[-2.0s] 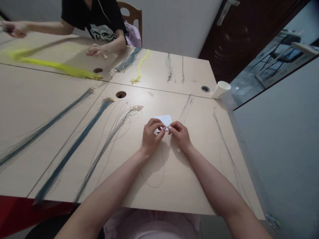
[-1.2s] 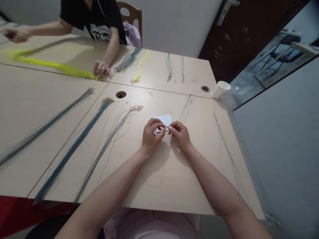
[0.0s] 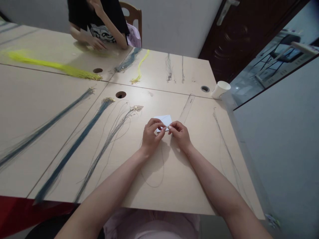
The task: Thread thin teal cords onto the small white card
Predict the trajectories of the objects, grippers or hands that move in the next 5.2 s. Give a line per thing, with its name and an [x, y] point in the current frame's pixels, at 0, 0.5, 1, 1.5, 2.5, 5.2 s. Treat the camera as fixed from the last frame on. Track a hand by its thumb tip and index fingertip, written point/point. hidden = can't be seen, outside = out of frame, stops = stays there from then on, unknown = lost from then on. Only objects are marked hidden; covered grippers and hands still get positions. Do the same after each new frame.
left hand: [165, 129]/[166, 128] [165, 128]/[165, 128] [166, 129]/[166, 127] [165, 128]/[165, 129] [165, 128]/[165, 129] outside

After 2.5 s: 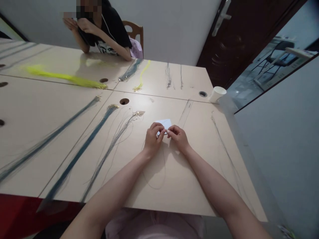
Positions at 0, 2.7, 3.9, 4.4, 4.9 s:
left hand: [166, 130]/[166, 132] outside [89, 94]/[88, 96] [113, 100]/[112, 100] [120, 117]/[119, 117]

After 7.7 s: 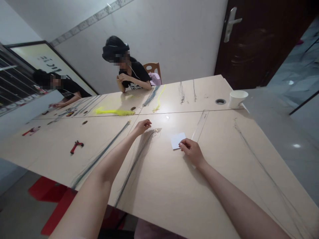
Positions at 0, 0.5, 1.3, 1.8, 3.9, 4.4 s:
left hand: [151, 127]/[151, 125] [151, 127]/[153, 127] [151, 127]/[154, 128] [151, 128]/[155, 128] [142, 98]/[143, 100] [164, 125]/[164, 127]
right hand: [181, 144]/[181, 147] [181, 145]/[181, 147] [181, 144]/[181, 147] [181, 144]/[181, 147] [182, 155]/[180, 154] [135, 232]/[130, 230]

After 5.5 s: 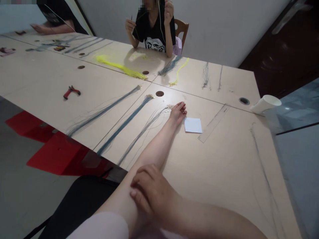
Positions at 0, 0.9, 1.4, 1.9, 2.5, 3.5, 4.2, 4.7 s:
thin teal cord: hidden hidden hidden hidden hidden [179, 169] [181, 158] [183, 157]
left hand: [184, 103]/[183, 103] [187, 104]/[185, 105] [189, 104]/[186, 104] [187, 103]/[184, 103] [188, 100]/[186, 101] [199, 107]/[195, 107] [195, 115]/[193, 116] [197, 116]/[195, 119]
right hand: [133, 194]/[132, 189] [131, 198]/[130, 191] [150, 168]/[144, 160] [120, 224]/[122, 204] [153, 147]/[152, 136] unknown

